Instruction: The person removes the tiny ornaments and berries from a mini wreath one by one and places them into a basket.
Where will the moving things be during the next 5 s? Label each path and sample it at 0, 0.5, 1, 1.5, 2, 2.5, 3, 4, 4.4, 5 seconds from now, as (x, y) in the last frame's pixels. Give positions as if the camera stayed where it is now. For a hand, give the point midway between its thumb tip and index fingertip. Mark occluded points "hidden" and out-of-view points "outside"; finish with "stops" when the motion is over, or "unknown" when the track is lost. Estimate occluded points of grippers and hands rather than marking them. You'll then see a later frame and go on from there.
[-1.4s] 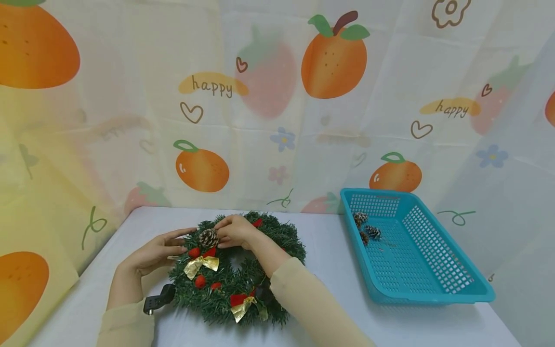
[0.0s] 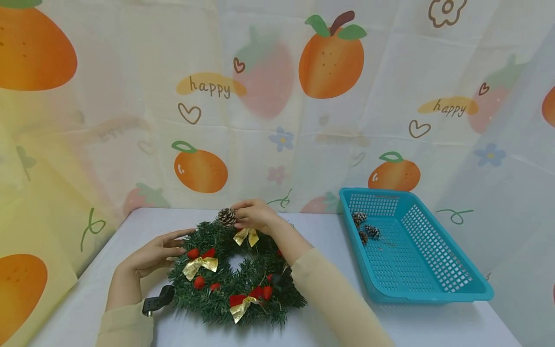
white-tipped pine cone: (227, 217) (241, 211) (262, 208) (285, 201) (309, 193) (331, 191) (351, 194) (378, 205) (366, 224) (366, 224)
right hand: (229, 211) (243, 207) (263, 202) (287, 195) (312, 190) (333, 188) (354, 191) (380, 205) stops

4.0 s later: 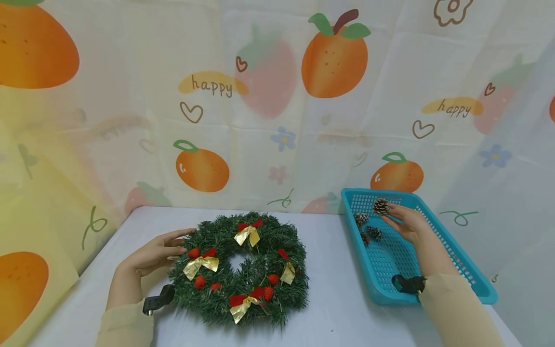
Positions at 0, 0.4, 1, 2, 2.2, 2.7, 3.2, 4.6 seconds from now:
white-tipped pine cone: (381, 206) (368, 225) stops
right hand: (383, 206) (386, 207) (383, 206) (371, 196) (369, 195) (364, 191) (353, 191) (312, 198)

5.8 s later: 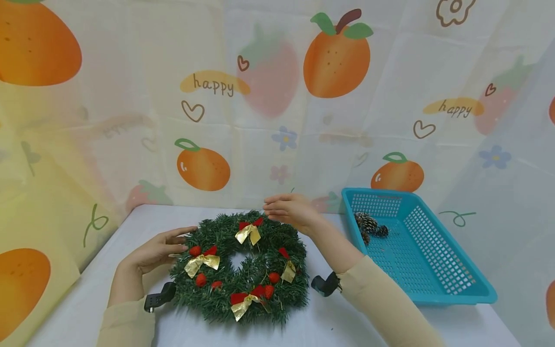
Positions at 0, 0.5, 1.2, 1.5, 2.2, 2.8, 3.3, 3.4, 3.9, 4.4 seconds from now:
red berry ornament: (195, 251) (195, 251) (195, 251) (195, 251) (195, 251) (194, 250) (194, 249) (194, 248) (196, 239) (201, 231)
right hand: (262, 204) (232, 210) (201, 223) (196, 228) (194, 241) (192, 249) (191, 249) (191, 247) (192, 238) (197, 230)

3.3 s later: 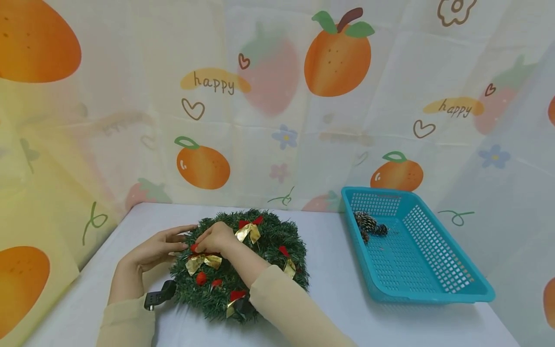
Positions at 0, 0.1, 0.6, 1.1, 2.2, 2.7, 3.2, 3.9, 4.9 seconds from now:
red berry ornament: (194, 248) (194, 247) (196, 237) (201, 229) (224, 220) (247, 211) (270, 201) (302, 200) (351, 202)
right hand: (191, 247) (191, 246) (192, 236) (197, 229) (221, 218) (243, 209) (265, 200) (298, 198) (346, 199)

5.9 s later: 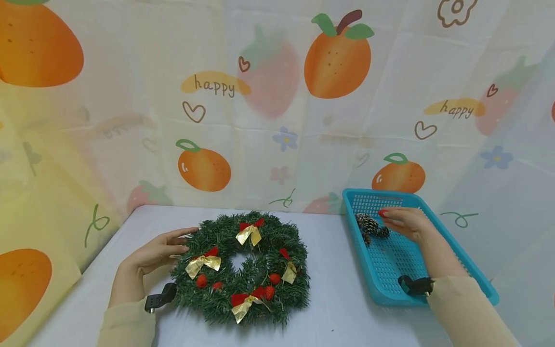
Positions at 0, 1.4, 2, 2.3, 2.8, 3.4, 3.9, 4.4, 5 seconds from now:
red berry ornament: (383, 212) (408, 259) stops
right hand: (376, 210) (377, 204) (366, 198) (358, 197) (333, 208) (282, 235) (228, 247) (201, 254) (197, 262)

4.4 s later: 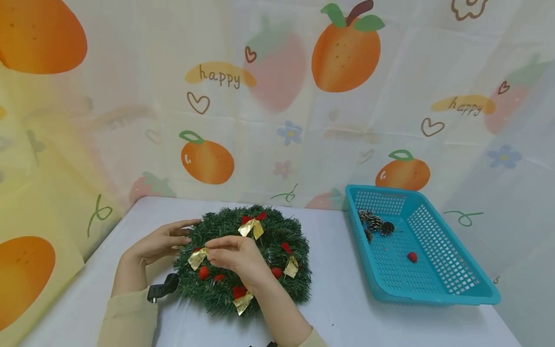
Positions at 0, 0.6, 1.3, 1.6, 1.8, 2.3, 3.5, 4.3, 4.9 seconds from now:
red berry ornament: (203, 273) (203, 273) (203, 273) (204, 272) (204, 272) (203, 272) (233, 240) (277, 222) (321, 215)
right hand: (204, 247) (200, 255) (198, 265) (197, 268) (196, 269) (195, 269) (226, 236) (272, 218) (317, 213)

